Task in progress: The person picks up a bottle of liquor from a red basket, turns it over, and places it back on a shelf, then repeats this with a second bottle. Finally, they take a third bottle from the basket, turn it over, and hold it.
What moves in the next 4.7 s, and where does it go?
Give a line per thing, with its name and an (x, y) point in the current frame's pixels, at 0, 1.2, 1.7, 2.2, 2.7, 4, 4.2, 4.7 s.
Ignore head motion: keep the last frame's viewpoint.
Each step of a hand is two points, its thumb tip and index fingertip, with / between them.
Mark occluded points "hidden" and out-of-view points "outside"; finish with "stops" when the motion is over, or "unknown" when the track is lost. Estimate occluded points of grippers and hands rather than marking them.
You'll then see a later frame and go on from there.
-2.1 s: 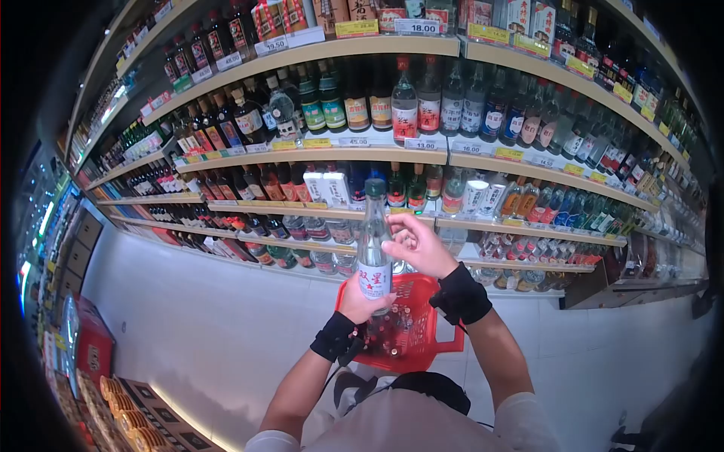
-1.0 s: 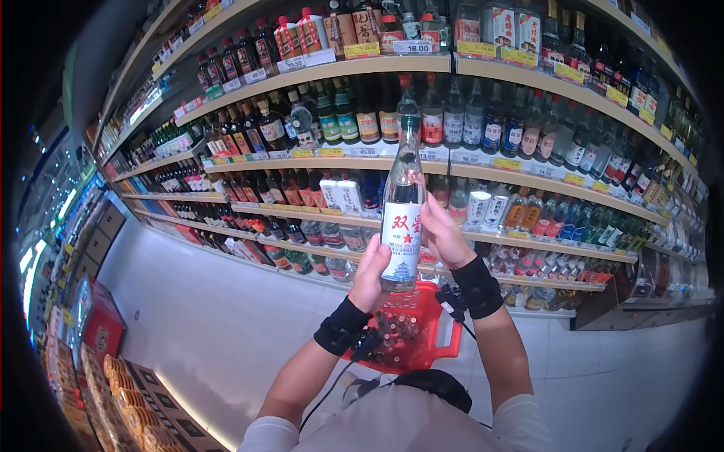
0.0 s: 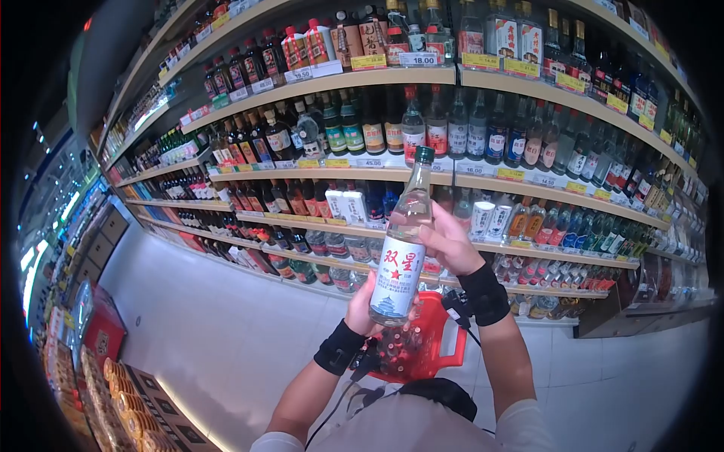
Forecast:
clear liquor bottle with green cap and white label: (404, 243) (390, 238) (383, 251) (392, 250) (389, 265) (483, 366) (540, 351) (598, 315)
left hand: (365, 268)/(411, 274) (395, 281)/(382, 261) (352, 283)/(394, 281) (380, 297)/(379, 270) (356, 286)/(399, 290) (455, 362)/(470, 368) (506, 354)/(518, 361) (569, 315)/(579, 328)
right hand: (422, 224)/(407, 202) (401, 221)/(397, 206) (414, 217)/(401, 206) (383, 220)/(398, 205) (391, 223)/(390, 203) (526, 318)/(519, 329) (577, 306)/(569, 318) (628, 267)/(622, 279)

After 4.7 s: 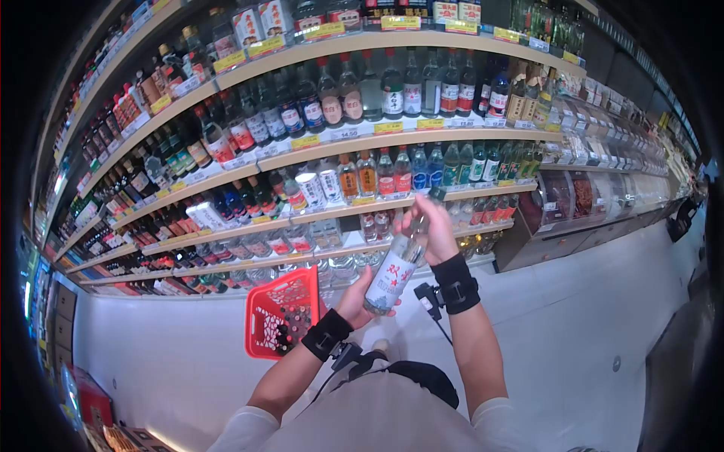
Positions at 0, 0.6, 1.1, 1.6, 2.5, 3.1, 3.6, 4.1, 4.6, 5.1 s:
clear liquor bottle with green cap and white label: (400, 260) (456, 190) (429, 127) (434, 86) (419, 87) stops
left hand: (365, 266)/(395, 277) (434, 199)/(444, 198) (418, 147)/(411, 131) (420, 109)/(409, 89) (424, 107)/(411, 98) (423, 107)/(412, 96) (422, 114)/(410, 96) (413, 97)/(408, 89) stops
right hand: (421, 195)/(417, 212) (484, 141)/(483, 152) (462, 102)/(453, 104) (443, 71)/(448, 68) (414, 84)/(423, 73) (420, 103)/(426, 88) (426, 98)/(427, 88) (424, 96)/(425, 87) (424, 97)/(427, 88) (446, 100)/(445, 99)

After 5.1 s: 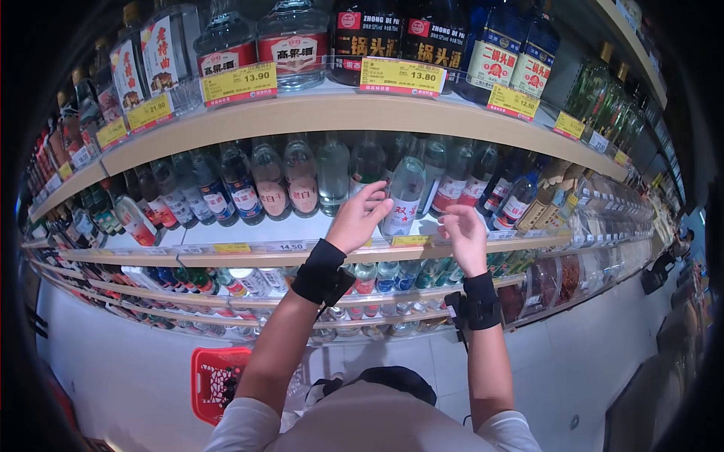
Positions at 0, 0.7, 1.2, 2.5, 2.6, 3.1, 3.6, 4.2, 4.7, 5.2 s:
left hand: (389, 205)/(382, 185) (319, 264)/(313, 284) (331, 334)/(342, 353) outside outside outside outside outside outside (152, 422)/(159, 429)
right hand: (447, 218)/(446, 213) (433, 296)/(425, 299) (468, 325)/(459, 331) (422, 427)/(413, 431) (405, 439)/(396, 444) outside outside (235, 428)/(227, 430) (254, 405)/(248, 408) (256, 405)/(249, 405)

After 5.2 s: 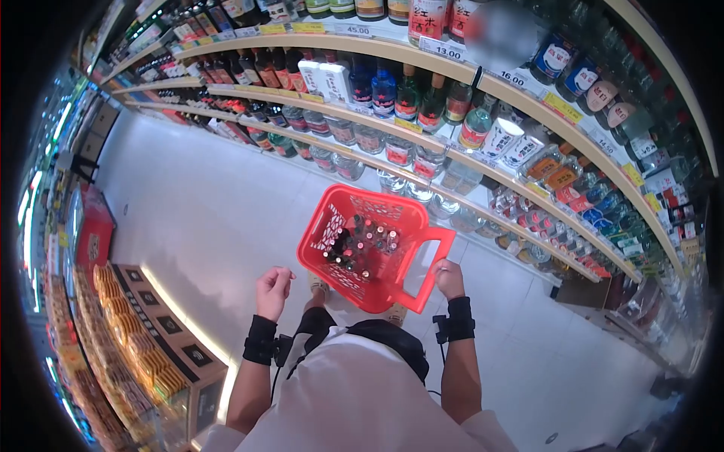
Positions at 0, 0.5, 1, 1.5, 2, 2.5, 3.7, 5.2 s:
clear liquor bottle with red cap and red-white label: hidden (361, 265) (361, 265) (361, 265) (361, 265) (361, 265) (365, 271) (313, 229)
left hand: (285, 268)/(292, 278) (256, 199)/(256, 210) (246, 209)/(239, 217) (254, 220)/(247, 229) (274, 240)/(273, 246) (281, 247)/(281, 251) (292, 256)/(295, 257) (302, 246)/(313, 221)
right hand: (440, 273)/(433, 272) (381, 293)/(374, 285) (358, 314)/(352, 305) (368, 297)/(362, 293) (367, 285)/(362, 282) (365, 277)/(361, 277) (363, 278)/(369, 280) (335, 233)/(349, 231)

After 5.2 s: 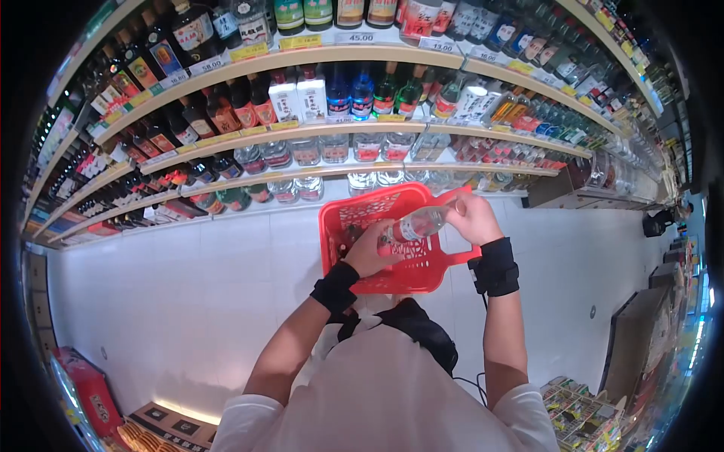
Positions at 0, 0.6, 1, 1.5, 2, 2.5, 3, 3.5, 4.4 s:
clear liquor bottle with red cap and red-white label: (415, 226) (477, 191) (536, 221) (531, 212) (530, 218) (536, 223) (536, 222) (552, 245) (552, 248)
left hand: (396, 253)/(390, 227) (490, 248)/(474, 213) (538, 287)/(532, 247) (541, 270)/(530, 243) (515, 254)/(520, 240) (511, 258)/(525, 247) (520, 256)/(532, 249) (533, 268)/(559, 275) (523, 274)/(520, 251)
right hand: (449, 214)/(452, 209) (493, 187)/(480, 160) (563, 212)/(542, 168) (563, 204)/(542, 178) (564, 225)/(547, 183) (579, 229)/(552, 195) (570, 223)/(549, 192) (592, 226)/(570, 199) (603, 257)/(604, 228)

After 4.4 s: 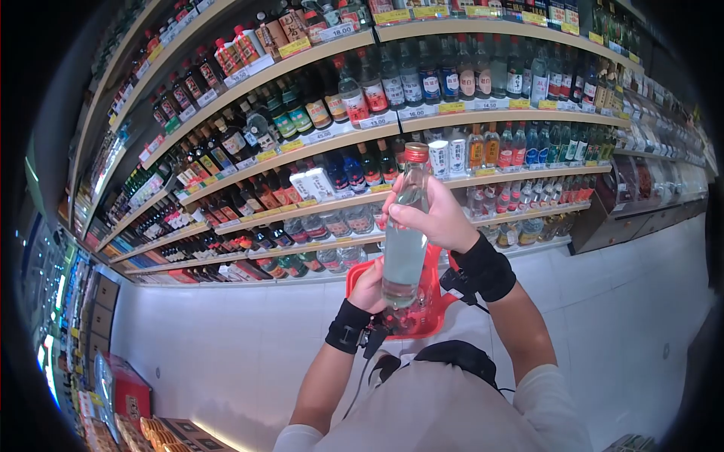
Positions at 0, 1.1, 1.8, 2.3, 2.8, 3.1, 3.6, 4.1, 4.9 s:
clear liquor bottle with red cap and red-white label: (406, 234) (356, 267) (396, 283) (514, 288) (583, 262) (584, 254) (594, 186) (581, 152) (580, 117)
left hand: (377, 259)/(405, 250) (383, 291)/(379, 262) (420, 323)/(403, 285) (501, 324)/(510, 282) (571, 291)/(571, 246) (567, 288)/(573, 259) (588, 226)/(589, 210) (580, 176)/(584, 178) (590, 140)/(585, 136)
right hand: (396, 210)/(397, 188) (314, 261)/(332, 266) (361, 265)/(379, 266) (507, 292)/(513, 288) (589, 250)/(592, 252) (595, 241)/(598, 243) (602, 162)/(597, 152) (589, 129)/(581, 125) (584, 102)/(574, 99)

